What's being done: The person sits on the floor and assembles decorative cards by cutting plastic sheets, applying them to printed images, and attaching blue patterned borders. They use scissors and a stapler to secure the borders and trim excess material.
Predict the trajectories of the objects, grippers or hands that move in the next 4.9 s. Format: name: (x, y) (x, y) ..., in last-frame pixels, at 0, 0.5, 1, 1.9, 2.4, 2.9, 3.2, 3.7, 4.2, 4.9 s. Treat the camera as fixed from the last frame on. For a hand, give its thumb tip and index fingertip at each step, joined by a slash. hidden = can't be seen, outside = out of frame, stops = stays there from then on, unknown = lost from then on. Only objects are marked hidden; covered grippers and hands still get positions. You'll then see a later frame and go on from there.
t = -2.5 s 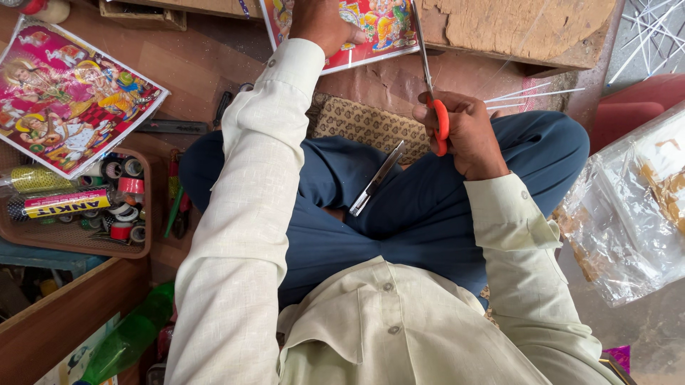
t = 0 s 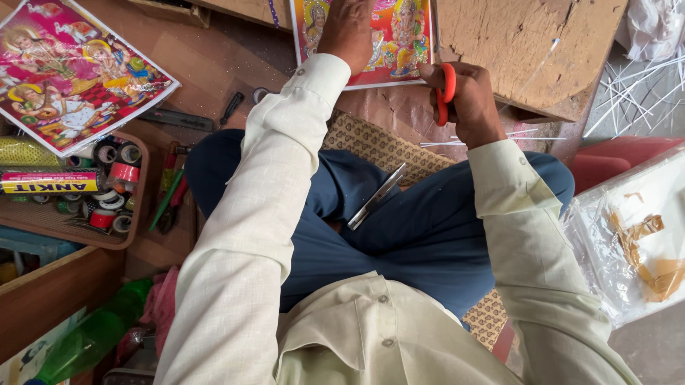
colorful deity picture card: hidden (377, 34) (376, 31) (376, 27) (377, 23) (377, 15) (376, 17) (377, 11) stops
orange-handled scissors: (443, 73) (436, 72) (433, 63) (429, 43) (425, 27) (423, 8) (423, 10) outside outside outside
right hand: (423, 68)/(435, 85) (421, 68)/(427, 77) (417, 61)/(424, 70) (417, 42)/(424, 51) (413, 26)/(422, 37) (413, 2)/(421, 19) (412, 6)/(422, 22) outside/(422, 9) outside/(423, 3) outside

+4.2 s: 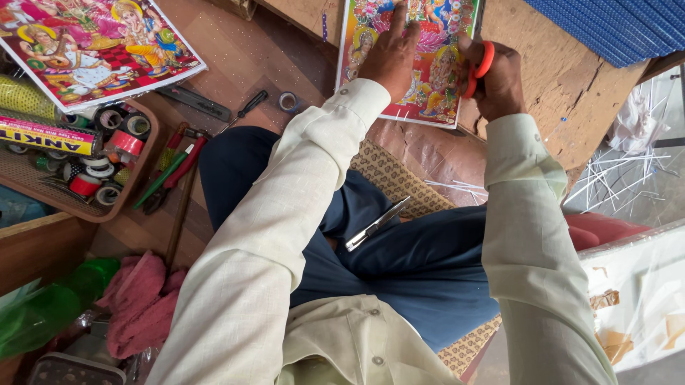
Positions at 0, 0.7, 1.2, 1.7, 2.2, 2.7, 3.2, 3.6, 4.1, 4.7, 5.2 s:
colorful deity picture card: (417, 53) (419, 52) (414, 67) (430, 91) (480, 166) (430, 133) (408, 119) (410, 106) (407, 105) (410, 84) (408, 73)
orange-handled scissors: (478, 51) (485, 45) (539, 115) (542, 134) stops
right hand: (465, 41)/(468, 59) (469, 40)/(475, 57) (523, 127)/(542, 116) (459, 145)/(473, 109) (534, 132)/(528, 126) (512, 170)/(527, 162) (441, 136)/(453, 122) (445, 134)/(452, 115) stops

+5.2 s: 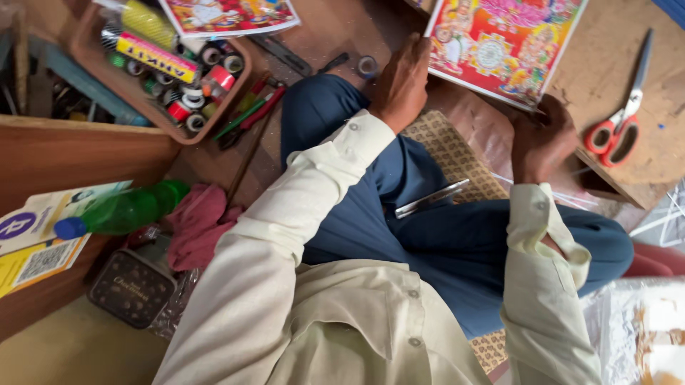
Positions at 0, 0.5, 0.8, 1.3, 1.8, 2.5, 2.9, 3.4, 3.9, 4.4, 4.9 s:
colorful deity picture card: (503, 37) (505, 59) stops
roll of blue dotted tape: (367, 66) (395, 82) (414, 93) (450, 114) (453, 133) (381, 75) (384, 70) (390, 67) stops
left hand: (420, 68)/(424, 42) (356, 75)/(360, 68) (356, 58)/(358, 52) (441, 131)/(445, 117) (451, 147)/(446, 133) (406, 87)/(379, 78) (421, 74)/(404, 57) (423, 67)/(417, 61) (420, 70)/(413, 61) stops
right hand: (520, 115)/(540, 98) (475, 137)/(486, 125) (464, 137)/(473, 123) (495, 134)/(479, 117) (479, 133)/(475, 129) (522, 117)/(520, 120) (529, 116)/(525, 122) (534, 114)/(527, 121) stops

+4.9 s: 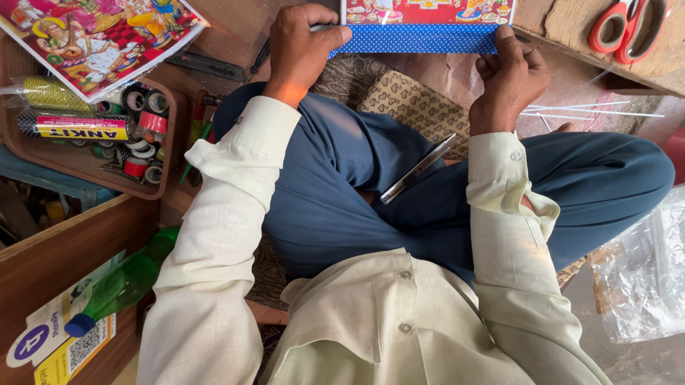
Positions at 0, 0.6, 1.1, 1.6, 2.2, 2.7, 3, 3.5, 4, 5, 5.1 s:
colorful deity picture card: (426, 13) (425, 12) (419, 7) (419, 11) (428, 9) (432, 6) (431, 4) (429, 6) (450, 16) (441, 28) (440, 27)
roll of blue dotted tape: (324, 36) (324, 51) (326, 53) hidden hidden hidden hidden hidden hidden (353, 62) (354, 62)
silver utility knife: (417, 169) (417, 169) (417, 169) (417, 169) (417, 169) (417, 169) (417, 169) (417, 169) (417, 169) (432, 157) (458, 120)
left hand: (345, 33)/(334, 23) (345, 32)/(340, 28) (346, 33)/(342, 27) (349, 31)/outside (378, 35)/outside (400, 41)/outside (403, 35)/outside (395, 47)/(371, 0) (398, 45)/outside (353, 49)/(353, 37) (356, 50)/(357, 38)
right hand: (510, 29)/(506, 44) (516, 29)/(516, 25) (363, 82)/(369, 31) (482, 24)/(493, 13) (475, 38)/(495, 5) (485, 41)/(498, 1) (469, 39)/outside (505, 47)/(498, 10) (514, 42)/(515, 6) (433, 153)/(436, 143) (450, 133)/(455, 111)

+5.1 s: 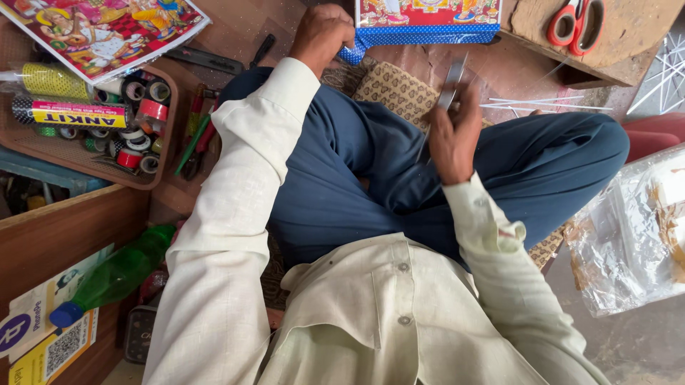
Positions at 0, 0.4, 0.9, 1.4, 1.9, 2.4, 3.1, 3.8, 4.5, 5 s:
colorful deity picture card: (428, 15) (401, 13) (400, 13) (427, 17) (427, 17) (427, 17) (427, 17) (430, 14) outside outside
silver utility knife: (445, 102) (429, 101) (408, 100) (386, 99) (372, 101) (369, 96) (376, 120) (409, 122) stops
left hand: (353, 40)/(354, 30) (352, 54)/(348, 44) (353, 37)/(352, 35) (351, 34)/(355, 35) (351, 34)/(355, 37) (353, 36)/(355, 37) (352, 36)/(354, 39) (351, 38)/(355, 34) (293, 2)/outside outside
right hand: (440, 109)/(444, 89) (419, 18)/outside (433, 14)/outside (382, 78)/(375, 76) (372, 50)/(352, 77) (369, 46)/(349, 74) (372, 79)/(356, 107) (433, 22)/(425, 26) (428, 4)/(429, 1) (463, 32)/(469, 14)

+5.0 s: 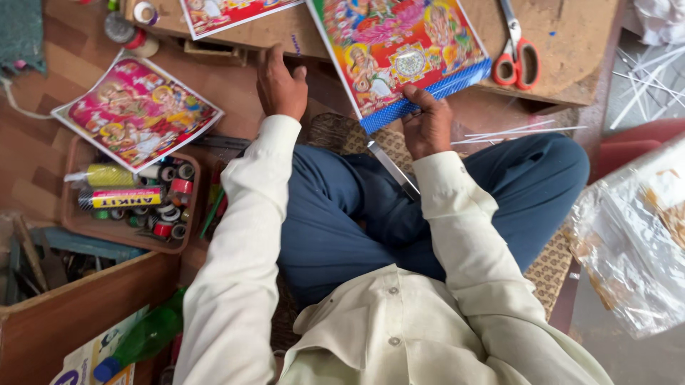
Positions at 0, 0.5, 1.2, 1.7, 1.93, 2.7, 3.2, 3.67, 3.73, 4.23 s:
colorful deity picture card: (396, 45) (396, 60) (395, 88) (410, 85) (408, 86) (385, 73) (404, 73) (410, 83) (409, 83) (411, 88)

